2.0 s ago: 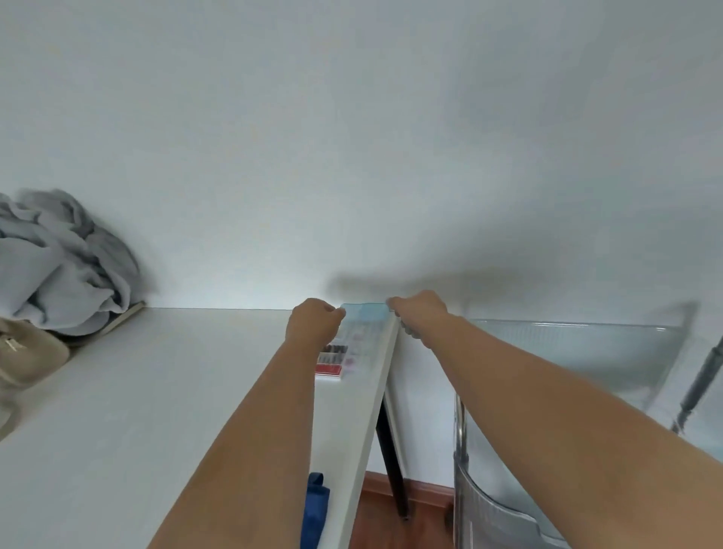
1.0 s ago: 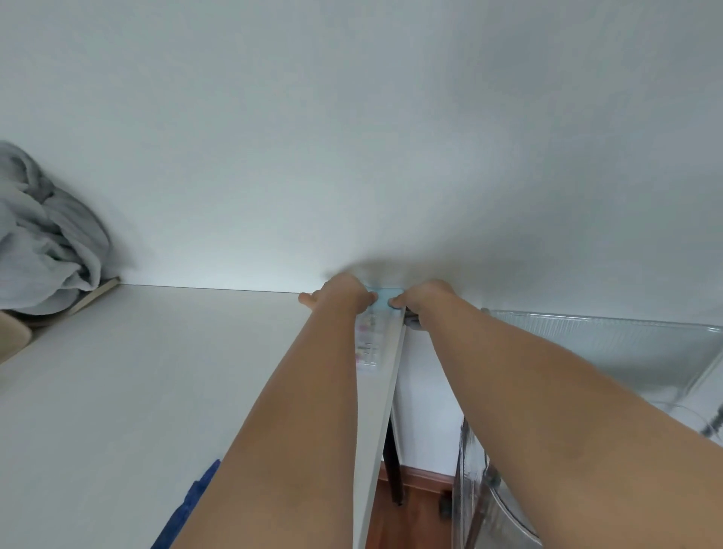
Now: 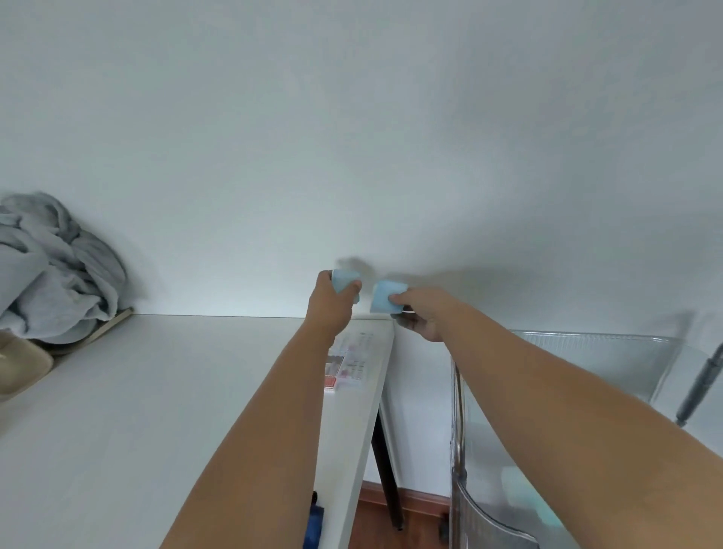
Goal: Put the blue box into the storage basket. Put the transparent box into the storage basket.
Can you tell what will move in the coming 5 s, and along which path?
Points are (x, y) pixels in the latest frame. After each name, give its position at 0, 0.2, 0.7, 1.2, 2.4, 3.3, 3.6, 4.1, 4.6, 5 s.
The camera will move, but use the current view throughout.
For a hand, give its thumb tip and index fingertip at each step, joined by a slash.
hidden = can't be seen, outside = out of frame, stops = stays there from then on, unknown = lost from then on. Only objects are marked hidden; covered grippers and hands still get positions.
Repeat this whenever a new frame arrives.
small light blue box: (346, 282) (359, 285) (455, 315) (518, 338) (613, 413) (615, 415) (601, 411) stops
small light blue box: (389, 297) (411, 285) (516, 310) (582, 342) (651, 414) (645, 415) (641, 414) (641, 414) hidden hidden
left hand: (357, 278)/(345, 277) (365, 272)/(366, 275) (472, 300)/(474, 300) (533, 332)/(536, 328) (591, 402)/(590, 407) (596, 402)/(595, 406) (584, 386)/(584, 385) (472, 282)/(470, 260) (313, 342)/(307, 329) (329, 338)/(313, 360)
right hand: (387, 301)/(389, 297) (410, 288)/(410, 282) (507, 309)/(507, 297) (587, 340)/(560, 322) (662, 408)/(662, 406) (655, 401)/(651, 405) (659, 376)/(664, 385) (525, 308)/(510, 297) (383, 345)/(373, 331) (366, 343)/(363, 333)

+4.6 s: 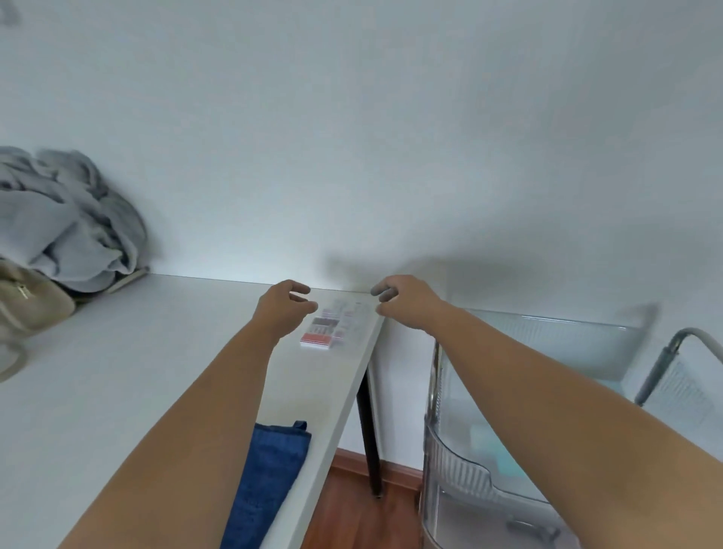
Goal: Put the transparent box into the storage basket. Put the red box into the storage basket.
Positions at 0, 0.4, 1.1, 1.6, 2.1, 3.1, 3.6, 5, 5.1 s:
small transparent box: (333, 310) (333, 310) (331, 291) (326, 290) (385, 270) (524, 380) (527, 383) hidden hidden
small transparent box: (355, 312) (355, 312) (357, 311) (358, 311) (440, 285) (551, 384) (550, 386) hidden hidden
left hand: (315, 303)/(309, 292) (329, 304)/(313, 322) (332, 288)/(315, 284) (325, 287)/(309, 282) (388, 272)/(385, 259) (517, 381)/(512, 378) (528, 397)/(517, 368) (318, 349)/(328, 311) (321, 353)/(332, 314)
right hand: (377, 309)/(369, 297) (362, 310)/(361, 302) (352, 310)/(357, 294) (350, 313)/(350, 299) (429, 303)/(417, 271) (557, 402)/(539, 370) (550, 402)/(543, 375) (362, 332)/(359, 316) (349, 346)/(348, 319)

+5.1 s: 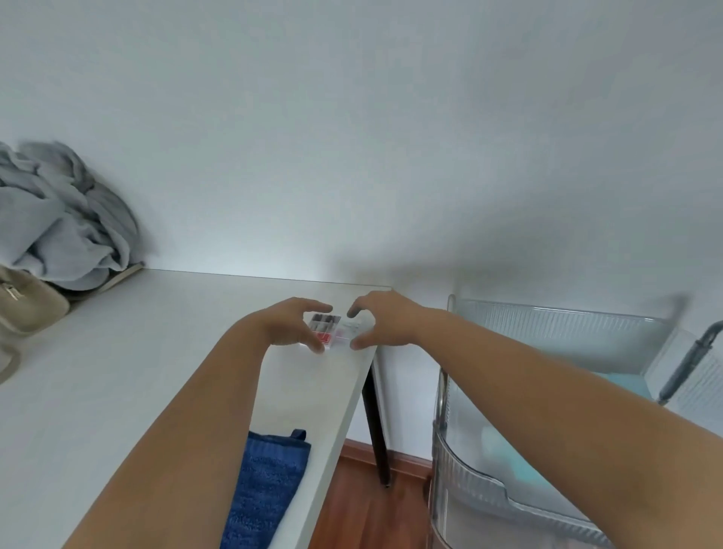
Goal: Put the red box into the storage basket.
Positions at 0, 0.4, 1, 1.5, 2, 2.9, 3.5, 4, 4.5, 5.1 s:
small transparent box: (351, 332) (365, 312) (534, 328) (500, 374) (509, 375) hidden hidden (525, 372) stops
small red and black box: (323, 329) (323, 328) (463, 293) (495, 311) (497, 319) (563, 367) (573, 373) (567, 370) stops
left hand: (320, 352)/(332, 309) (329, 350)/(331, 306) (473, 321)/(469, 269) (506, 337)/(504, 284) (508, 344)/(506, 290) (563, 389)/(559, 337) (571, 381)/(566, 368) (515, 391)/(517, 364) (516, 388)/(517, 365) (412, 365)/(415, 352)
right hand: (350, 344)/(348, 315) (367, 329)/(356, 298) (539, 344)/(526, 302) (501, 384)/(483, 346) (506, 386)/(488, 369) (623, 352)/(607, 341) (617, 353)/(604, 344) (585, 381)/(568, 365) (584, 387)/(564, 367) (486, 351)/(471, 345)

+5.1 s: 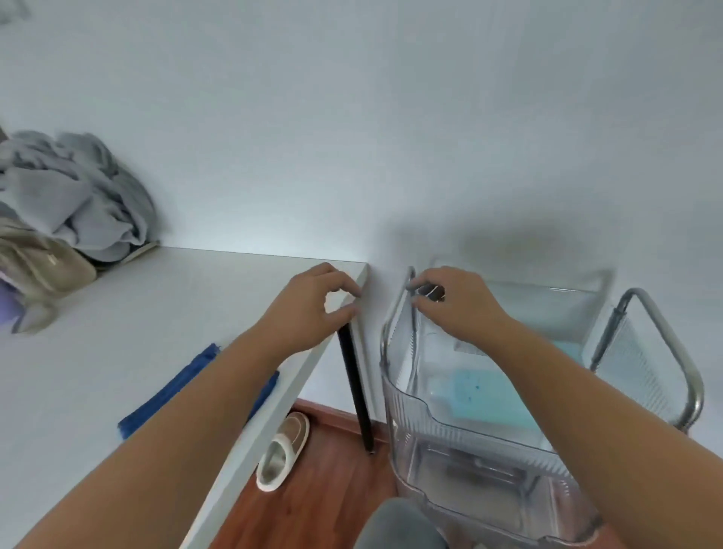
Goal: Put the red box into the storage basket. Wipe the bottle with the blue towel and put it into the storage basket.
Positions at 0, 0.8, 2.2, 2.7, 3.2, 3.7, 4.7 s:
dark blue towel: (186, 391) (200, 412) (618, 360) (543, 350) (541, 329) (536, 345) (503, 328)
plastic bottle of turquoise liquid: (497, 398) (497, 398) (526, 401) (501, 353) (525, 371) (497, 361) (472, 367)
left hand: (357, 306)/(360, 297) (225, 358)/(221, 370) (444, 403)/(440, 368) (494, 335)/(477, 305) (525, 311)/(514, 279) (503, 295)/(521, 275) (496, 297)/(492, 285)
right hand: (419, 299)/(407, 295) (254, 382)/(263, 333) (618, 325)/(618, 322) (531, 304)/(520, 335) (523, 290)/(506, 295) (539, 304)/(514, 304) (501, 294)/(481, 294)

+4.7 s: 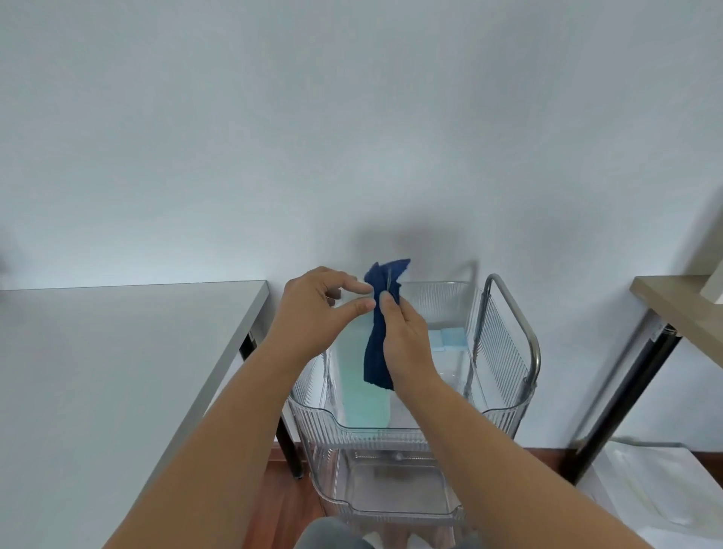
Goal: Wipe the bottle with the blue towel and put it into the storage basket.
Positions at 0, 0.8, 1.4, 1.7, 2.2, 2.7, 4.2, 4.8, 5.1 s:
dark blue towel: (380, 326) (389, 335) (385, 347) (394, 347) (380, 346) (382, 347) (402, 323) (422, 373) (412, 373)
plastic bottle of turquoise liquid: (359, 368) (355, 360) (354, 365) (355, 371) (351, 370) (347, 360) (348, 377) stops
left hand: (374, 298)/(370, 288) (356, 304)/(366, 289) (361, 304)/(366, 292) (357, 306)/(361, 295) (358, 303)/(344, 296) (339, 307)/(354, 286) (382, 302)/(375, 298) (407, 283)/(404, 287) (369, 315)/(369, 305)
right hand: (382, 294)/(365, 297) (365, 286)/(357, 297) (383, 311)/(369, 316) (368, 292)/(365, 301) (376, 298)/(367, 300) (357, 292)/(348, 304) (416, 290)/(402, 277) (427, 295)/(420, 299) (391, 286)/(397, 296)

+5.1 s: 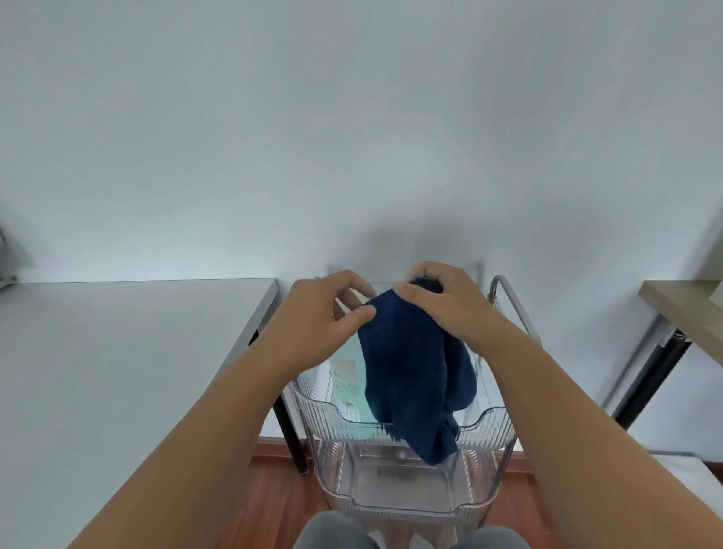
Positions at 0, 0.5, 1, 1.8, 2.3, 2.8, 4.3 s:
dark blue towel: (415, 368) (394, 390) (403, 400) (411, 398) (411, 395) (411, 396) (402, 407)
plastic bottle of turquoise liquid: (351, 376) (351, 376) (343, 357) (361, 367) (358, 361) (361, 360) (337, 364)
left hand: (374, 310)/(374, 300) (346, 298)/(363, 276) (365, 297)/(366, 275) (384, 287)/(361, 281) (376, 296)/(372, 285) (384, 302)/(357, 288) (360, 301)/(355, 276)
right hand: (396, 283)/(402, 293) (365, 307)/(380, 294) (369, 319)/(372, 303) (382, 314)/(379, 303) (380, 324)/(377, 307) (395, 319)/(377, 311) (365, 329)/(359, 322)

